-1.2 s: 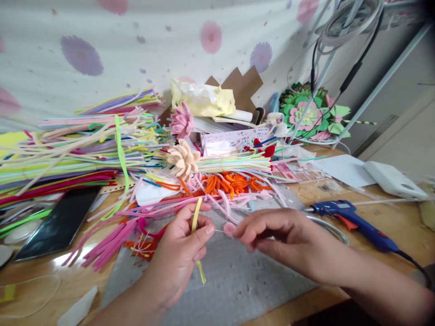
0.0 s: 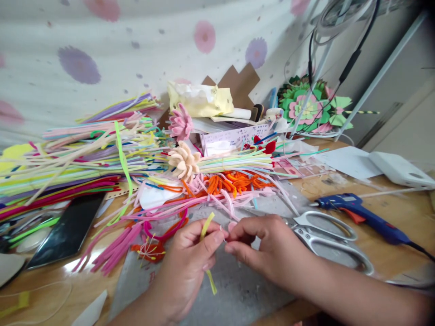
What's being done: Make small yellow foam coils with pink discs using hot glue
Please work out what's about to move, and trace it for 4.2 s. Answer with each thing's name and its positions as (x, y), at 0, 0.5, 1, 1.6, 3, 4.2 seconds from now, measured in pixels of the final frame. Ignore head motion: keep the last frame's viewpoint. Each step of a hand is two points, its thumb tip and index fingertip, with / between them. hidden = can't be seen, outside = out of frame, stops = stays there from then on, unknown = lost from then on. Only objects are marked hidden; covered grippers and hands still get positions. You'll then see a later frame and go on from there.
yellow foam strip: (205, 254) (213, 253) (231, 223) (243, 250) (223, 240) (222, 230)
blue hot glue gun: (360, 212) (360, 212) (360, 212) (360, 212) hidden (290, 245)
thin white stamen thread: (223, 236) (234, 266) (229, 257) (222, 243) hidden hidden
left hand: (226, 229)/(225, 238) (236, 249)/(234, 256) (233, 239)/(233, 249) (224, 231)/(228, 231) (223, 228)/(221, 243) (220, 234)/(220, 245)
right hand: (227, 243)/(231, 253) (229, 230)/(236, 236) (260, 210)/(266, 215) (253, 239)/(258, 242) unknown

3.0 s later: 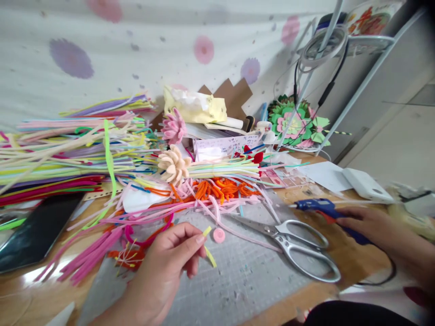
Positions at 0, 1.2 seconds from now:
yellow foam strip: (206, 246) (206, 236)

